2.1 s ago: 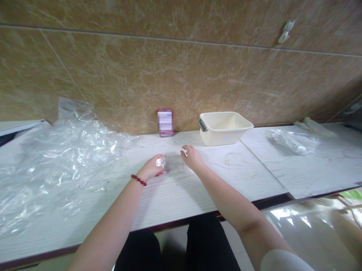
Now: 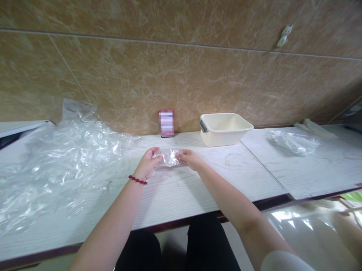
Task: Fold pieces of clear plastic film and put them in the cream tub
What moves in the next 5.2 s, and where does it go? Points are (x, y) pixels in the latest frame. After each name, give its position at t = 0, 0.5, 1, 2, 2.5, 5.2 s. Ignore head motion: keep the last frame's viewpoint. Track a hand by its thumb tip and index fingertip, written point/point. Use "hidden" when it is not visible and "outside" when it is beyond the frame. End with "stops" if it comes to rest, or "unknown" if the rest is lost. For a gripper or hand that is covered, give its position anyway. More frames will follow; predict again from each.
clear plastic film piece: (169, 158) (171, 171) (171, 158) (175, 156) (182, 154) hidden
left hand: (163, 156)/(160, 148) (169, 165)/(172, 166) (172, 160)/(171, 152) (170, 157)/(172, 150) (169, 156)/(171, 149) (171, 156)/(174, 154)
right hand: (176, 154)/(176, 154) (177, 159)/(177, 160) (180, 152)/(177, 155) (181, 153)/(179, 153) (184, 146)/(183, 148) unknown

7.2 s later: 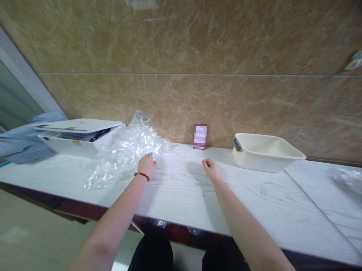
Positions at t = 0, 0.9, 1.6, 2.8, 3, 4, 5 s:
clear plastic film piece: hidden (148, 157) (159, 156) (187, 177) (189, 176) (183, 184) (189, 172)
left hand: (155, 161)/(152, 153) (147, 150)/(147, 150) (163, 145)/(155, 151) (184, 171)/(185, 163) (185, 169)/(185, 165) (174, 166)/(176, 164) (180, 162)/(183, 159)
right hand: (204, 161)/(203, 164) (204, 162)/(203, 165) (202, 159)/(200, 161) (197, 159)/(198, 161) (201, 156)/(201, 158) (201, 178)/(204, 173) (204, 164)/(201, 163)

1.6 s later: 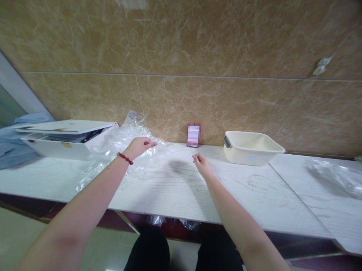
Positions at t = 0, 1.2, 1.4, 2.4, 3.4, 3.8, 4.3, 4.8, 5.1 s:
clear plastic film piece: (154, 154) (181, 173) (183, 172) (177, 180) (182, 168) (185, 161) (191, 167) (196, 169) (199, 169)
left hand: (157, 144)/(150, 149) (178, 166)/(179, 160) (179, 165)/(179, 162) (169, 163)/(170, 161) (174, 159)/(177, 156) (178, 154)/(181, 150) (180, 159)/(181, 154) (179, 170)/(182, 162) (191, 167)/(190, 165)
right hand: (195, 156)/(193, 158) (190, 155)/(191, 157) (194, 152)/(194, 154) (194, 173)/(197, 169) (196, 159)/(194, 159) (190, 167)/(193, 149) (193, 161)/(197, 149) (203, 152)/(198, 153) (200, 152)/(196, 151)

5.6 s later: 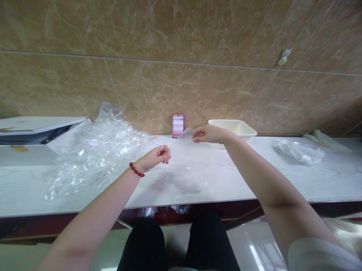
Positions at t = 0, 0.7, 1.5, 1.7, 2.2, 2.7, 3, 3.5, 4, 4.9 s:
clear plastic film piece: (187, 160) (185, 149) (185, 127) (183, 129) (180, 153) (179, 167) (179, 167) (178, 161) (173, 159) (175, 160)
left hand: (170, 157)/(166, 158) (180, 135)/(180, 135) (175, 116)/(174, 118) (174, 123)/(174, 125) (173, 158)/(176, 157) (172, 177)/(174, 173) (166, 187)/(171, 176) (179, 170)/(177, 159) (160, 156)/(154, 151) (170, 154)/(168, 156)
right hand: (194, 140)/(193, 141) (192, 133)/(191, 132) (193, 112)/(190, 112) (191, 120)/(189, 120) (190, 156)/(187, 155) (188, 180)/(185, 178) (190, 178)/(189, 172) (181, 163)/(181, 154) (185, 152)/(187, 146) (173, 160)/(169, 151)

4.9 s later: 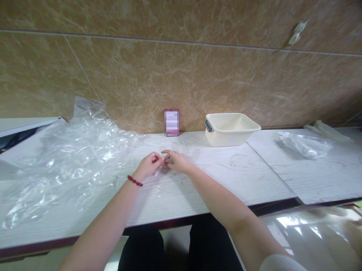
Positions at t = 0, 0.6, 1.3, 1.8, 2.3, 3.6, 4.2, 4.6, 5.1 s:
clear plastic film piece: (170, 164) (169, 165) (170, 165) (170, 166) (174, 165) (182, 163) stops
left hand: (163, 158)/(161, 160) (160, 166)/(161, 162) (164, 172)/(166, 164) (163, 174)/(165, 163) (162, 169)/(163, 156) (189, 151)/(189, 155) (184, 156)/(186, 155) (182, 156)/(183, 154) (187, 167)/(187, 160)
right hand: (167, 164)/(162, 154) (172, 165)/(168, 167) (180, 161)/(170, 159) (175, 172)/(176, 160) (201, 154)/(203, 151) (191, 158)/(190, 149) (193, 160)/(191, 157) (191, 161)/(189, 157) (191, 163)/(190, 157)

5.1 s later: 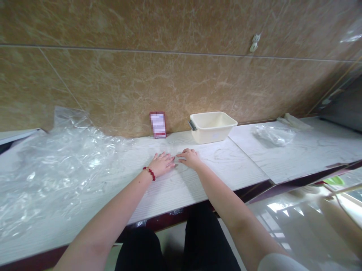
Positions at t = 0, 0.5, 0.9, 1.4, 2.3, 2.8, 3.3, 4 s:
clear plastic film piece: (169, 164) (164, 167) (163, 169) (165, 162) (166, 149) stops
left hand: (174, 165)/(175, 159) (155, 188)/(162, 177) (148, 195)/(152, 190) (151, 171)/(152, 172) (153, 137)/(152, 140) (156, 144)/(151, 142) (156, 145)/(154, 141) (155, 148)/(155, 145)
right hand: (179, 161)/(177, 156) (180, 163)/(177, 157) (179, 163)/(177, 157) (179, 163)/(177, 157) (177, 149)/(177, 150) (173, 145)/(174, 146) (175, 145)/(175, 145) (176, 146)/(176, 141)

